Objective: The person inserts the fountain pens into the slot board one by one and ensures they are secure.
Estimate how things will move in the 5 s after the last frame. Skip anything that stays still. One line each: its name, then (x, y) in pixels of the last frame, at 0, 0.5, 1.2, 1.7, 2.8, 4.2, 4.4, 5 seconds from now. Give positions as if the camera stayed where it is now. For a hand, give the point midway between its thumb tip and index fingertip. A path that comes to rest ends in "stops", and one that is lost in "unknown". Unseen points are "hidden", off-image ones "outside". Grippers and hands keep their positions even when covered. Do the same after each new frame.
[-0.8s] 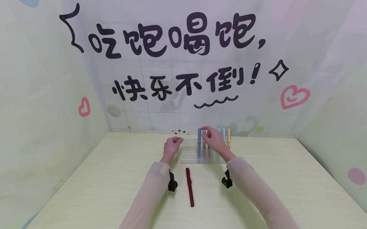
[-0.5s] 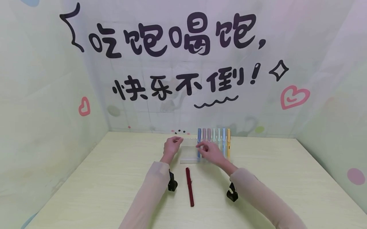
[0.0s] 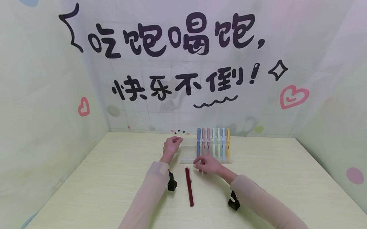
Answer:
dark red fountain pen: (189, 187) (189, 187) (192, 190) (202, 187) (201, 188) (206, 172) (206, 165) (201, 144)
right hand: (189, 165) (182, 170) (184, 174) (187, 171) (188, 172) (192, 155) (194, 148) (194, 129)

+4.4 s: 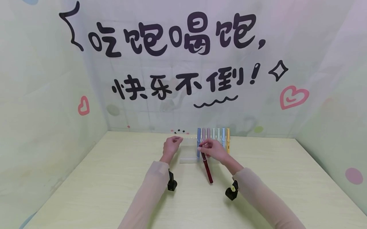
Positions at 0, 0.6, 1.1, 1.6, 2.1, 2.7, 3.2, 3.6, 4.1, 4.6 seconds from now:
dark red fountain pen: (206, 165) (201, 144) (197, 140) (195, 142) stops
right hand: (194, 147) (195, 129) (193, 125) (191, 128) (189, 130) stops

